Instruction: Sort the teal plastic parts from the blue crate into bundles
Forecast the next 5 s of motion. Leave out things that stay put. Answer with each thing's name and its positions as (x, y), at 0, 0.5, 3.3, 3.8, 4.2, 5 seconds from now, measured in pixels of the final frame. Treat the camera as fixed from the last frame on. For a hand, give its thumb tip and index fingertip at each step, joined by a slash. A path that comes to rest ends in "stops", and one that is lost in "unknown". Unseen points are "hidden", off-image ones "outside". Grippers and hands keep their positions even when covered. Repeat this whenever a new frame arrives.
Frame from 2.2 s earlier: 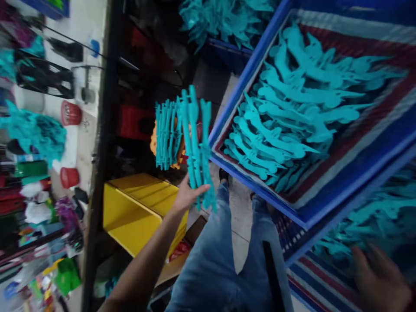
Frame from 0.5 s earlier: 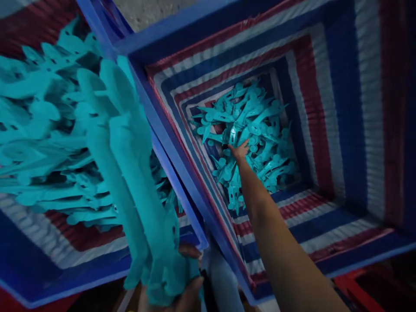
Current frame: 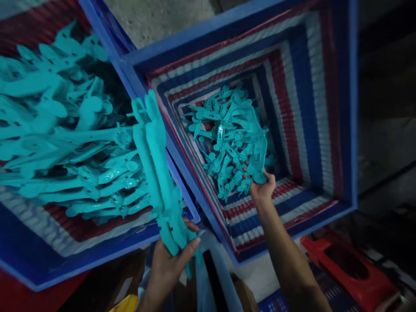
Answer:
bundle of teal plastic parts: (159, 178) (116, 234) outside hidden hidden hidden
teal plastic part: (257, 147) (167, 197) hidden hidden hidden hidden
left hand: (196, 236)/(192, 229) (170, 305)/(166, 262) unknown
right hand: (264, 172)/(253, 161) (201, 292)/(195, 249) unknown

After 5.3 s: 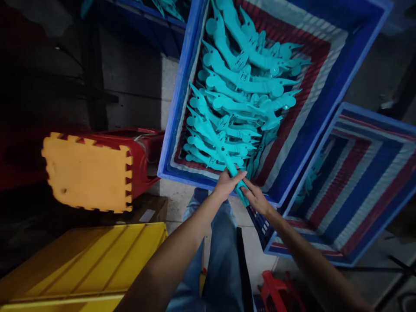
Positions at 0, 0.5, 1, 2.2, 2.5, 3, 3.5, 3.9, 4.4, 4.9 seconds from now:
bundle of teal plastic parts: (221, 149) (222, 160) (336, 185) (253, 148) (370, 176) (148, 155) (175, 155) (233, 159) (326, 166) (351, 174)
teal plastic part: hidden (266, 174) (343, 152) hidden hidden hidden hidden hidden hidden hidden
teal plastic part: hidden hidden hidden (307, 159) outside hidden hidden hidden hidden hidden
teal plastic part: hidden hidden hidden hidden hidden (235, 122) (219, 125) (269, 165) (415, 182) hidden
left hand: (246, 171)/(242, 168) (252, 187)/(247, 181) (364, 234)/(331, 196) (296, 194)/(287, 185) (397, 236)/(372, 215) (218, 166)/(210, 163) (214, 166)/(205, 167) (272, 184)/(254, 174) (369, 221)/(338, 195) (371, 228)/(347, 208)
right hand: (242, 187)/(236, 176) (275, 196)/(264, 188) (335, 240)/(322, 221) (317, 204)/(298, 185) (367, 242)/(381, 225) (222, 172)/(217, 154) (241, 151)/(241, 137) (269, 193)/(263, 177) (343, 220)/(351, 199) unknown

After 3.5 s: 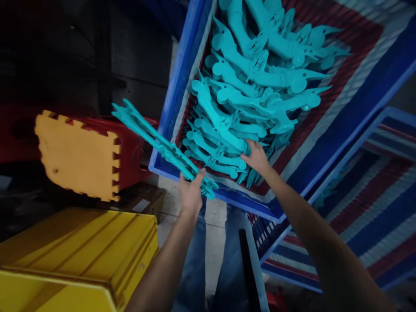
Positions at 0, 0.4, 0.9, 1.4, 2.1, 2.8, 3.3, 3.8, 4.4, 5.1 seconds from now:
bundle of teal plastic parts: (166, 149) (226, 161) (331, 183) (360, 196) (106, 151) (79, 147) (60, 144) stops
teal plastic part: (221, 121) (269, 182) outside hidden hidden hidden hidden hidden hidden hidden
bundle of teal plastic parts: hidden hidden hidden hidden hidden hidden (248, 188) (261, 178) (320, 190) (269, 207)
teal plastic part: hidden hidden hidden hidden hidden hidden hidden (288, 183) (378, 218) hidden
left hand: (205, 169)/(197, 168) (272, 204)/(251, 185) (413, 289)/(365, 236) (409, 290)/(372, 250) (130, 215)/(120, 202) unknown
right hand: (243, 154)/(246, 138) (267, 213)/(263, 191) (367, 271)/(384, 245) unknown

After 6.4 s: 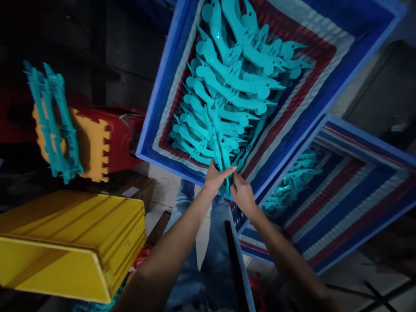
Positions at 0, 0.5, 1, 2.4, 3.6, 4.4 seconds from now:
bundle of teal plastic parts: (216, 147) (259, 168) (228, 148) (318, 183) (198, 140) (298, 192)
teal plastic part: (225, 152) (339, 164) hidden hidden hidden hidden
teal plastic part: hidden hidden hidden hidden (219, 112) (338, 186)
left hand: (237, 166)/(227, 158) (274, 207)/(265, 193) (245, 179)/(236, 171) (324, 251)/(305, 205) (216, 159)/(209, 154) (302, 241)/(285, 213)
right hand: (232, 183)/(228, 171) (310, 216)/(307, 202) (246, 184)/(240, 173) (373, 255)/(411, 253) (232, 150)/(238, 134) (305, 240)/(304, 233)

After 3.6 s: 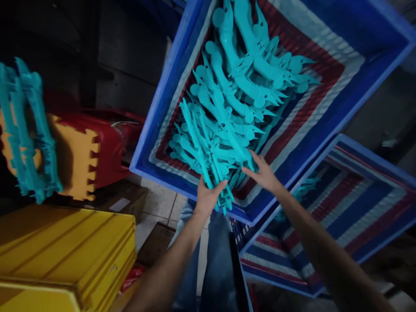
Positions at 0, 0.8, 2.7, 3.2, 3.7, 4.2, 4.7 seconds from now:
bundle of teal plastic parts: (205, 156) (323, 225) (40, 133) (45, 143) stops
teal plastic part: (228, 126) (359, 215) hidden hidden hidden hidden hidden
bundle of teal plastic parts: hidden hidden hidden hidden hidden (226, 170) (335, 243)
teal plastic part: hidden hidden hidden hidden hidden (237, 185) outside
left hand: (227, 181)/(217, 173) (334, 289)/(306, 247) outside outside/(0, 157) (140, 204)/(145, 199) (246, 204)/(243, 195) (336, 302)/(317, 246)
right hand: (242, 168)/(247, 149) (327, 277)/(324, 267) (74, 191)/(71, 190) (114, 179)/(118, 179) (233, 159)/(233, 150) (242, 207)/(237, 196) (334, 290)/(352, 271)

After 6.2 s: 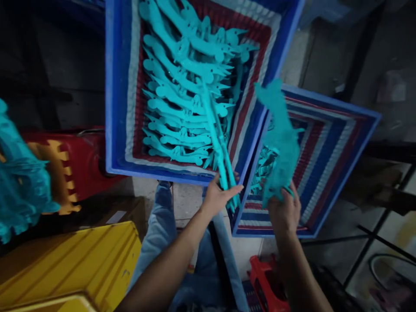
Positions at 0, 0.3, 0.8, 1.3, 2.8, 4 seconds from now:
bundle of teal plastic parts: (218, 143) (271, 145) (131, 152) (130, 152) (198, 146) (148, 154)
teal plastic part: hidden hidden (228, 133) (232, 133) (214, 158) hidden
left hand: (246, 187)/(239, 175) (286, 198)/(274, 180) (159, 176)/(156, 175) (159, 178)/(155, 177) (213, 181)/(204, 173) (170, 182)/(165, 177)

